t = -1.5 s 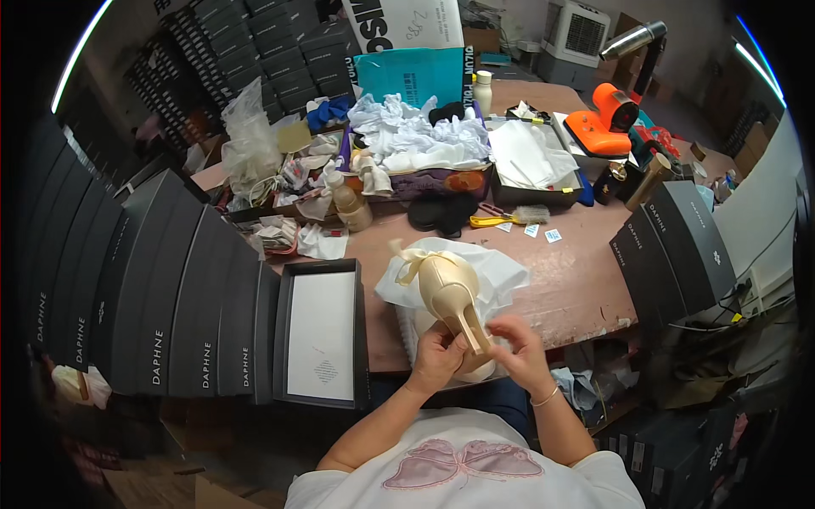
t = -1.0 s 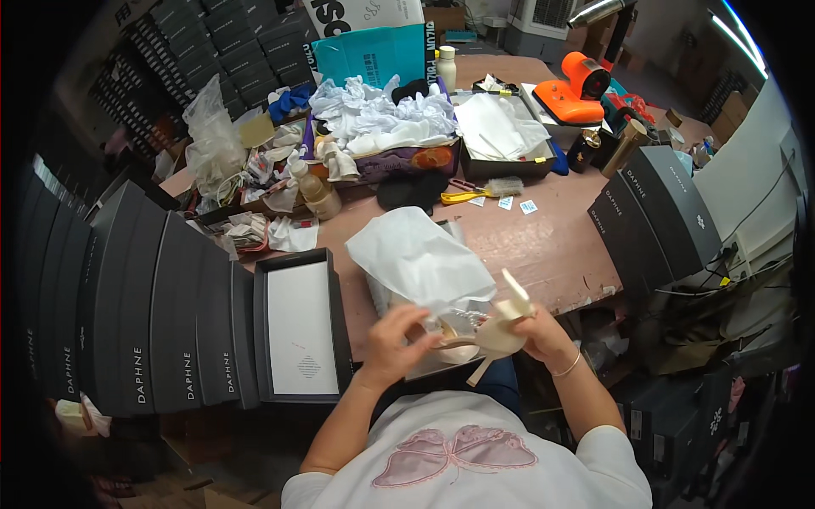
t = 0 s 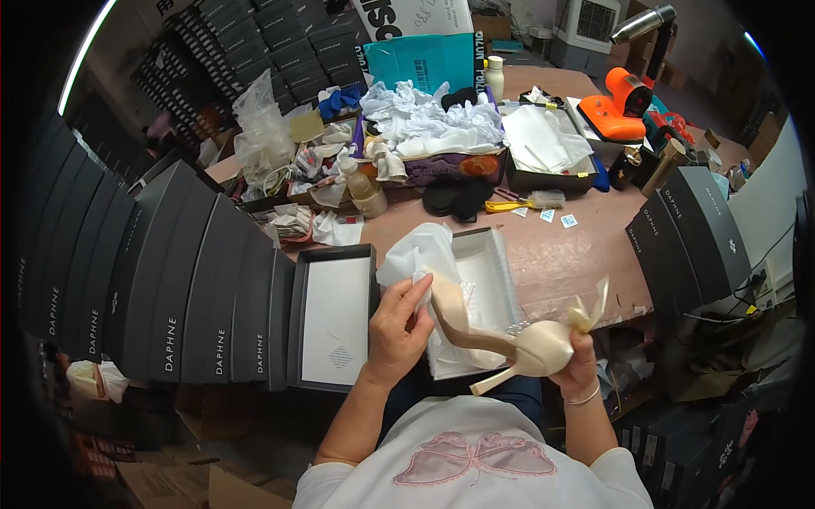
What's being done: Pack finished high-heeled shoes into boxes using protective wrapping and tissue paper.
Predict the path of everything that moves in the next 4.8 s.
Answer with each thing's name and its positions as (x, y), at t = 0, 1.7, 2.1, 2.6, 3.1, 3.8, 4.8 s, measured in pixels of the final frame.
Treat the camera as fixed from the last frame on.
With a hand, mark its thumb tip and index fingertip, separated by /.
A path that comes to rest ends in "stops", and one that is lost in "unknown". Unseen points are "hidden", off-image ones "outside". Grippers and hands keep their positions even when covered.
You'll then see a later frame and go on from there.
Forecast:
cream high-heeled shoe: (503, 341) (539, 304) (578, 291) (579, 241) (579, 241) (545, 273) (459, 282)
white shoe bag: (415, 258) (522, 291) (592, 269) (583, 228) (583, 228) (559, 256) (458, 280)
shoe wrapped in white bag: (458, 354) (458, 354) (458, 354) (450, 302) (454, 302) hidden hidden
dark shoebox base: (474, 299) (474, 299) (474, 299) (470, 298) (453, 306) stops
ribbed white foam sheet: (500, 282) (500, 282) (500, 282) (500, 282) (464, 280) (466, 284) (490, 266)
left hand: (418, 305)/(425, 274) (513, 378)/(539, 363) (495, 411)/(508, 401) (425, 350)/(435, 360) (463, 347)/(459, 340) (471, 279)/(483, 277) (489, 297)/(451, 280)
right hand: (579, 330)/(540, 322) (535, 332)/(523, 307) (563, 312)/(562, 307) (463, 336)/(470, 325) (448, 349)/(445, 332) (574, 250)/(560, 231) (514, 314)/(518, 311)

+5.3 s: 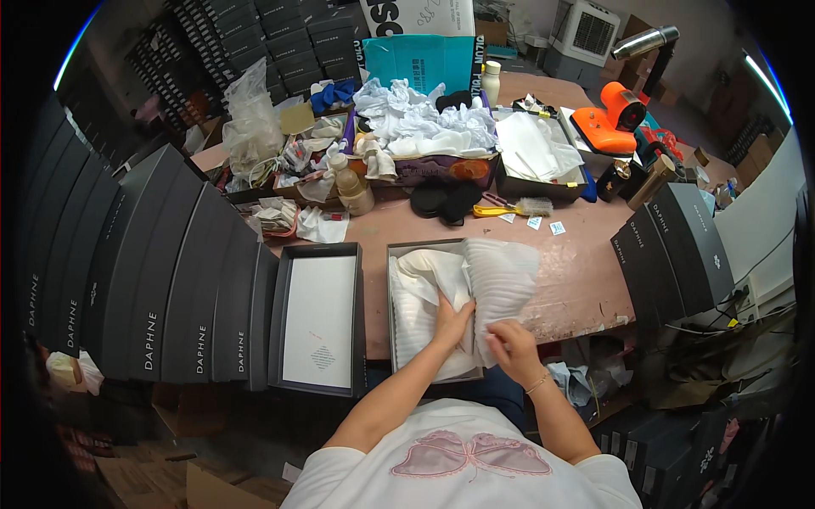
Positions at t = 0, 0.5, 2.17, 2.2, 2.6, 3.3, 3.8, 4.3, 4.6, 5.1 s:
white shoe bag: (442, 280) (416, 287) hidden hidden hidden hidden hidden hidden hidden hidden
dark shoebox base: (434, 312) (434, 312) (616, 266) (644, 265) (700, 246) (689, 236) stops
dark DAPHNE shoebox lid: (320, 318) (316, 316) (624, 250) (657, 253) (734, 223) (722, 223) stops
ribbed white foam sheet: (499, 286) (439, 272) hidden hidden hidden hidden hidden hidden hidden hidden
dark DAPHNE shoebox lid: hidden hidden (336, 333) (336, 333) (336, 333) (320, 324) (322, 322) (476, 308) (476, 289) (354, 296)
dark shoebox base: hidden hidden hidden hidden hidden (325, 341) (331, 336) (481, 319) (470, 313) (470, 313)
left hand: (472, 302)/(451, 283) (359, 350)/(343, 346) (568, 318)/(546, 257) (597, 327)/(574, 256) (513, 354)/(516, 304) (312, 347)/(285, 327) (318, 332)/(287, 318) (432, 316)/(445, 326) (406, 325)/(395, 301) (335, 341)/(330, 321)
right hand: (501, 328)/(502, 323) (441, 306)/(447, 264) (625, 366)/(614, 321) (644, 357)/(634, 322) (759, 282)/(747, 276) (696, 242)/(715, 208) (359, 353)/(370, 339) (536, 309)/(523, 320) (538, 296)/(519, 298) (500, 347)/(504, 328)

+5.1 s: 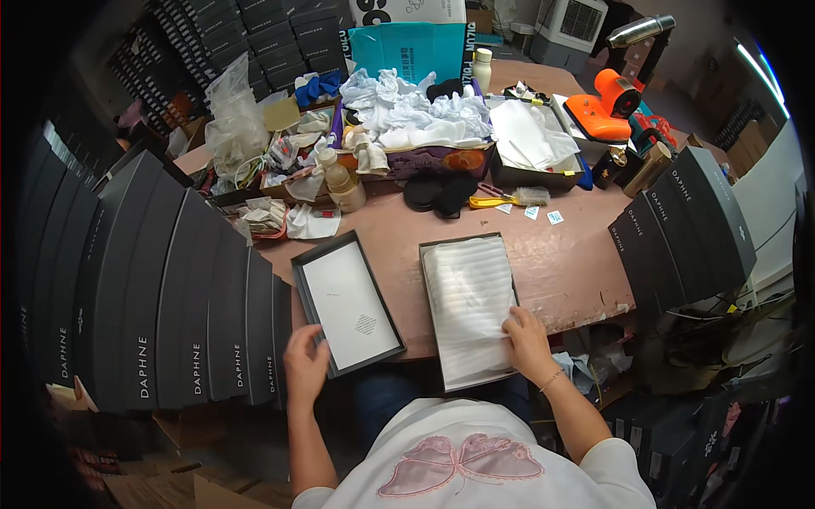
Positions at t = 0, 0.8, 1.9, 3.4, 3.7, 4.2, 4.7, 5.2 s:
dark shoebox base: (472, 310) (472, 310) (472, 310) (472, 310) (469, 313) (468, 312) (444, 307) (435, 309)
ribbed white foam sheet: (471, 309) (387, 326) (385, 314) (437, 314) (454, 312) (465, 318) (457, 303) (465, 269)
cream high-heeled shoe: hidden hidden hidden (491, 298) (491, 298) (491, 298) (491, 298) (412, 281)
white shoe bag: hidden hidden hidden (496, 305) (496, 305) (496, 305) (496, 305) (430, 294)
cream high-heeled shoe: hidden (444, 292) (477, 313) (557, 274) stops
white shoe bag: hidden (449, 298) (481, 317) (560, 278) stops
small white and blue packets: hidden hidden (423, 333) (467, 331) stops
left hand: (331, 350)/(324, 329) (450, 335)/(436, 306) (414, 319)/(421, 312) (460, 339)/(437, 306) (439, 338)/(417, 313) (414, 318)/(411, 303) (414, 318)/(395, 295) (421, 323)/(413, 302)
right hand: (501, 342)/(503, 323) (463, 291)/(458, 264) (488, 321)/(477, 313) (551, 282)/(550, 277) (510, 401)/(498, 393) (510, 303)/(520, 275) (476, 289)/(483, 264) (456, 272)/(448, 246)

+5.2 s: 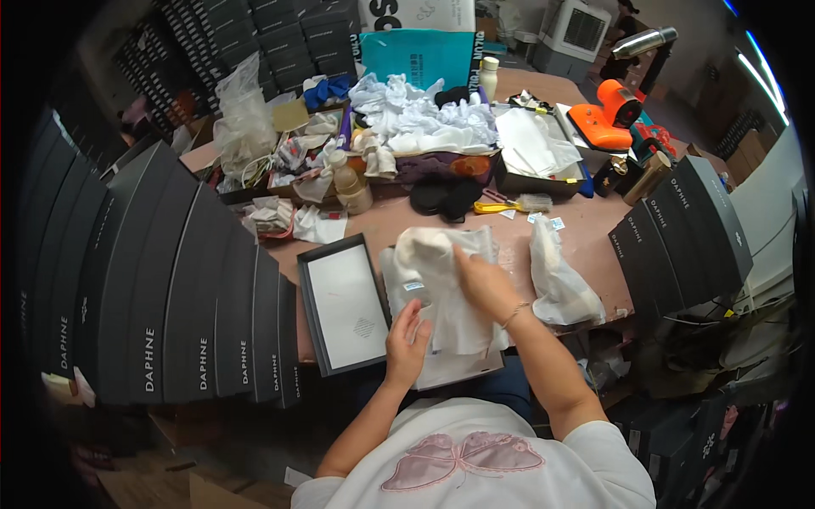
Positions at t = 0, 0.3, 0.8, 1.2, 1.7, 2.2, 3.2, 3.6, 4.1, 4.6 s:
cream high-heeled shoe: (439, 274) (457, 311) (446, 295) (483, 261) (524, 311) (449, 358) (394, 360) (409, 366) (405, 360) (415, 386)
white shoe bag: (448, 290) (457, 304) (430, 292) (420, 241) (435, 304) stops
crumpled tissue stuffing: hidden hidden hidden (506, 303) (510, 318) (428, 328) (448, 299) (455, 315) stops
white toe insert: hidden hidden hidden hidden hidden hidden (395, 335) (407, 340) (458, 300) (458, 300)
left hand: (431, 323)/(423, 302) (439, 310)/(462, 309) (384, 303)/(405, 289) (303, 198)/(331, 193) (418, 294)/(452, 306) (430, 358)/(427, 335) (367, 340)/(402, 332) (373, 348)/(402, 340) (366, 344)/(390, 322) (371, 317)/(378, 308)
right hand: (466, 274)/(459, 248) (472, 288)/(471, 285) (462, 354)/(448, 328) (519, 324)/(497, 306) (531, 331)/(509, 328) (432, 347)/(435, 313) (446, 310)/(446, 303) (428, 360)/(427, 351) (380, 344)/(385, 325) (369, 378)/(368, 338)

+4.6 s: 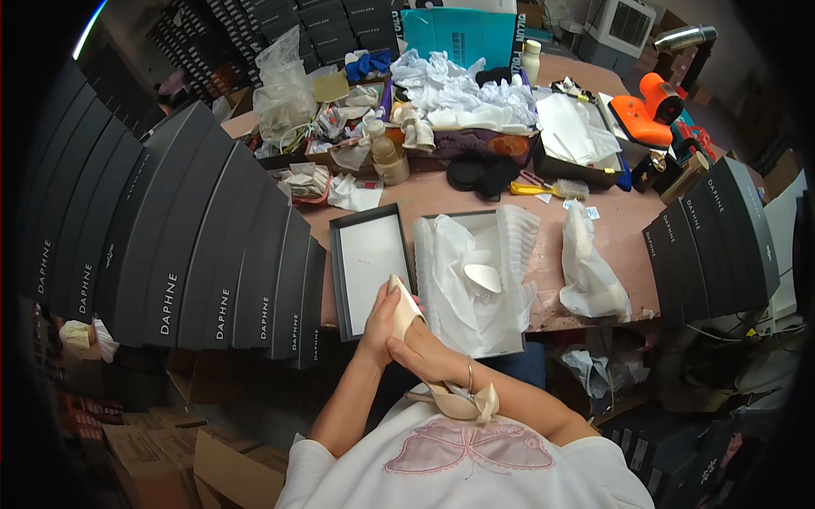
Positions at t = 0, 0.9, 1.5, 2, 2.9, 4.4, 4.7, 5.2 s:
cream high-heeled shoe: (423, 346) (420, 351) (442, 374) (411, 353) (430, 345) (437, 343) (444, 339) (417, 300)
crumpled tissue stuffing: (481, 293) (481, 293) (481, 293) (481, 293) (483, 270) (433, 316) (438, 311) hidden
white toe insert: (483, 276) (483, 276) (483, 276) (483, 276) (428, 325) hidden hidden hidden
left hand: (394, 286)/(402, 277) (398, 293)/(405, 276) (412, 316)/(416, 298) (387, 290)/(419, 283) (420, 329)/(436, 329) (423, 319)/(436, 312) (432, 322)/(443, 317) (400, 283)/(428, 271)
right hand: (385, 346)/(388, 306) (421, 366)/(419, 323) (416, 346)/(426, 338) (480, 323)/(477, 306) (471, 271)/(485, 236) (439, 334)/(433, 307) (440, 308)/(448, 260) (475, 399)/(462, 307)

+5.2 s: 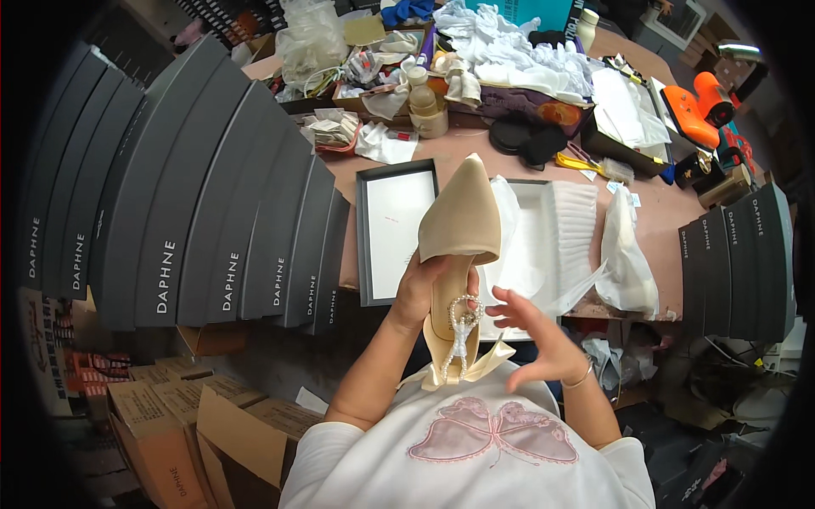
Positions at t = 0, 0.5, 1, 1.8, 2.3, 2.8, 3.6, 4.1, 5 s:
cream high-heeled shoe: (456, 274) (546, 273) (561, 252) (532, 300) stops
cream high-heeled shoe: (627, 257) (627, 257) (627, 257) (624, 242) (510, 232) (452, 259) (551, 183) (455, 303) (463, 306)
white shoe bag: (629, 261) (629, 261) (629, 261) (622, 245) (501, 235) (434, 278) (398, 206) (394, 197) (394, 197)
crumpled tissue stuffing: hidden hidden hidden hidden hidden hidden (576, 205) (454, 276) (528, 220)
left hand: (443, 256)/(473, 244) (441, 238)/(441, 221) (472, 284)/(471, 259) (490, 296)/(492, 273) (468, 275)/(460, 247) (386, 253)/(411, 244) (395, 247)/(385, 223) (419, 259)/(470, 258) (422, 273)/(459, 260)
right hand: (506, 390)/(506, 289) (604, 305)/(558, 278) (613, 290)/(582, 270) (614, 271)/(624, 264) (541, 263)/(574, 215) (508, 300)/(508, 268) (593, 229)/(590, 217) (471, 292)/(471, 260) (461, 277)/(452, 260)

